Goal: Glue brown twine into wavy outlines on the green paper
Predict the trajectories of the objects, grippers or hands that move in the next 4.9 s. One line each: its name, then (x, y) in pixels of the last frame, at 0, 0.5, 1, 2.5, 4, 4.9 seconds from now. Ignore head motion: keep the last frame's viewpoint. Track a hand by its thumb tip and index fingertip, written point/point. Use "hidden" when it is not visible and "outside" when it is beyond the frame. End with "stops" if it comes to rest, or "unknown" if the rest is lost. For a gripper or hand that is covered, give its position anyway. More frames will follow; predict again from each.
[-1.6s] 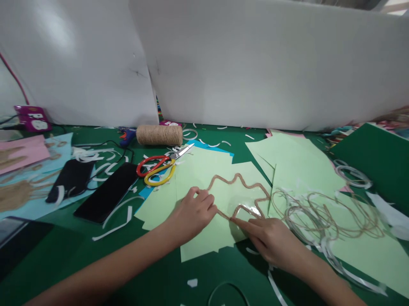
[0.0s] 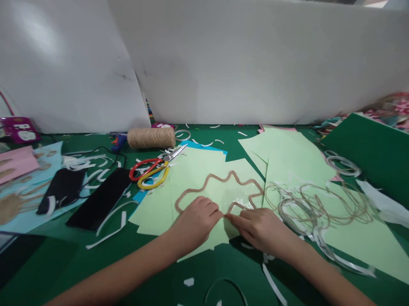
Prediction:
green paper sheet with wavy twine outline: (220, 199) (220, 198) (220, 198) (200, 204) stops
long loose strand of brown twine: (320, 204) (318, 203) (318, 204) (311, 207) (300, 206) (302, 205)
left hand: (210, 216)/(221, 218) (213, 216)/(222, 217) (213, 226)/(223, 215) (191, 229)/(188, 235) (185, 227)/(197, 225) (185, 225)/(202, 221)
right hand: (239, 223)/(229, 218) (240, 221)/(230, 216) (240, 216)/(233, 212) (202, 220)/(204, 227) (212, 215)/(205, 220) (212, 210)/(208, 216)

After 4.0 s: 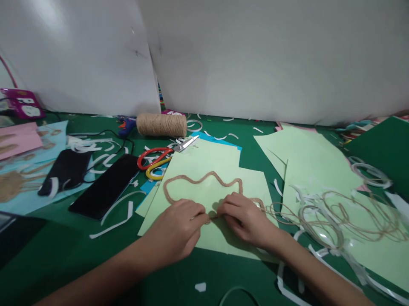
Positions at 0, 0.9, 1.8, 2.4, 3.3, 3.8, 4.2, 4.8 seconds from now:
green paper sheet with wavy twine outline: (212, 202) (210, 201) (212, 201) (211, 202) (213, 199) (213, 197) (214, 197) (205, 208)
long loose strand of brown twine: (344, 218) (345, 216) (342, 218) (349, 218) (361, 219) (364, 222) (368, 224) (363, 219)
left hand: (196, 224)/(210, 223) (197, 223)/(214, 220) (196, 223)/(218, 214) (194, 224)/(222, 212) (200, 211)/(218, 206) (217, 220)/(227, 219) (218, 224)/(228, 218) (217, 223)/(221, 220)
right hand: (226, 214)/(218, 218) (226, 209)/(222, 215) (230, 210)/(220, 212) (239, 215)/(230, 215) (242, 230)/(229, 218) (242, 231)/(231, 221) (243, 236)/(232, 222) (251, 230)/(236, 218)

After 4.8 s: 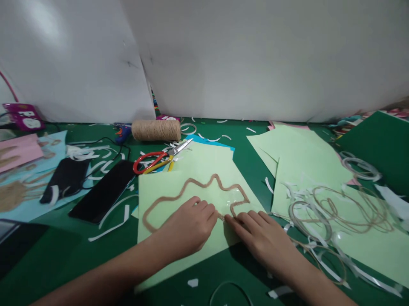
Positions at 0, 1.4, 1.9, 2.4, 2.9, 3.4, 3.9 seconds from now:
green paper sheet with wavy twine outline: (198, 208) (191, 217) (192, 217) (193, 217) (192, 215) (197, 212) (205, 208)
long loose strand of brown twine: (340, 212) (316, 206) (316, 206) (324, 209) (322, 209) (328, 212) (329, 214)
left hand: (209, 222)/(213, 219) (212, 225)/(228, 215) (215, 226)/(230, 214) (215, 227)/(231, 216) (214, 231)/(228, 218) (212, 228)/(225, 223) (219, 230)/(224, 227)
right hand: (242, 227)/(227, 217) (245, 223)/(231, 214) (247, 222)/(236, 216) (250, 223)/(234, 215) (249, 225)/(234, 218) (254, 228)/(234, 224) (251, 245)/(234, 240)

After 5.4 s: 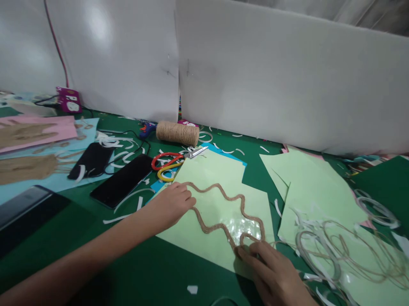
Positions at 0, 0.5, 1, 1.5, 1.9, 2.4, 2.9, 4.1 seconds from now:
green paper sheet with wavy twine outline: (216, 212) (216, 212) (216, 213) (216, 213) (216, 212) (217, 212) (218, 203) (220, 182)
small white paper scrap: hidden hidden hidden (173, 166) (143, 153) (133, 166) stops
left hand: (185, 201)/(187, 208) (187, 193)/(192, 196) (193, 203)/(192, 206) (174, 166)/(173, 170) (146, 155)/(148, 153) (177, 183)/(168, 189) (185, 170)/(187, 170) (205, 198)/(210, 199)
right hand: (256, 265)/(237, 252) (256, 263)/(238, 252) (254, 264)/(237, 251) (254, 265)/(237, 252) (253, 263)/(237, 252) (254, 264)/(236, 251) (247, 259)/(230, 247) (220, 205)/(209, 202)

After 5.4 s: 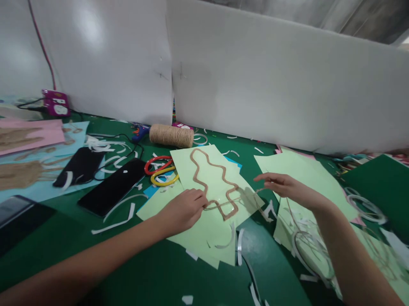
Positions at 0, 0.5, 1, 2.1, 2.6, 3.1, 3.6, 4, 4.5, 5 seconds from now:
long loose strand of brown twine: (323, 234) (316, 212) (312, 215) (323, 234) (322, 232) (319, 230) stops
right hand: (264, 183)/(255, 182) (314, 170)/(313, 168) (300, 166)/(293, 164) (219, 200)/(215, 201) (218, 198)/(215, 200) (220, 196)/(215, 199) (221, 197)/(216, 202) (222, 198)/(217, 203) (224, 201)/(221, 205) (226, 209)/(221, 211)

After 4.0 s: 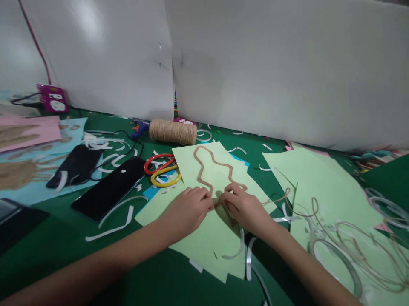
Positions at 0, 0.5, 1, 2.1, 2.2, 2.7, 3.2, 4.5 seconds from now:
long loose strand of brown twine: (348, 243) (347, 242) (349, 245) (350, 247) (349, 247) (359, 251) stops
left hand: (208, 206)/(210, 211) (211, 211)/(212, 210) (211, 211)/(213, 210) (208, 211)/(212, 210) (208, 211)/(212, 210) (216, 206)/(215, 203) (226, 207)/(226, 208) (224, 215)/(225, 215)
right hand: (229, 200)/(223, 205) (231, 204)/(228, 208) (234, 213)/(228, 214) (240, 217)/(233, 220) (240, 218)/(232, 220) (238, 221)/(235, 226) (240, 222)/(235, 226) (236, 232)/(230, 233)

